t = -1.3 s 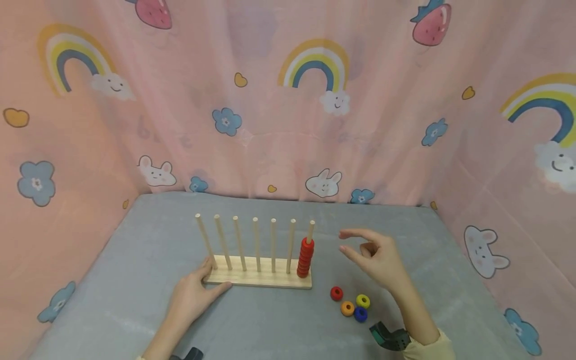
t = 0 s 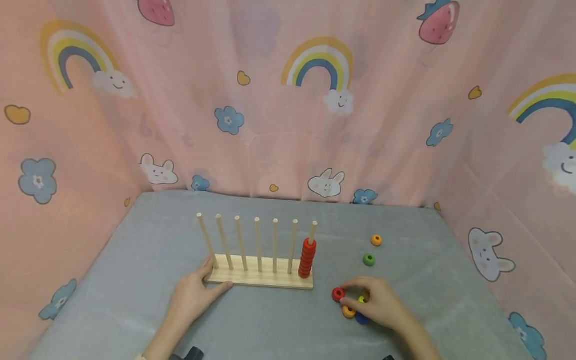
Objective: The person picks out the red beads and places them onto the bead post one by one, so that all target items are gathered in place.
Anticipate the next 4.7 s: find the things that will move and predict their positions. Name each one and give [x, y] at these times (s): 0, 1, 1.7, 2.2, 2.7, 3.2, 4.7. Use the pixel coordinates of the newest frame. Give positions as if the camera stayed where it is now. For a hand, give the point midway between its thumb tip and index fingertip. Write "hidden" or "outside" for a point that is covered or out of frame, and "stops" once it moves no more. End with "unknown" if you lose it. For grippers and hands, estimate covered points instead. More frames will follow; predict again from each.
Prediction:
red wooden bead: [338, 294] [341, 288] [338, 262] [333, 238] [327, 218] [329, 217] [314, 225]
right hand: [345, 294] [346, 287] [343, 262] [338, 238] [333, 219] [335, 218] [320, 227]

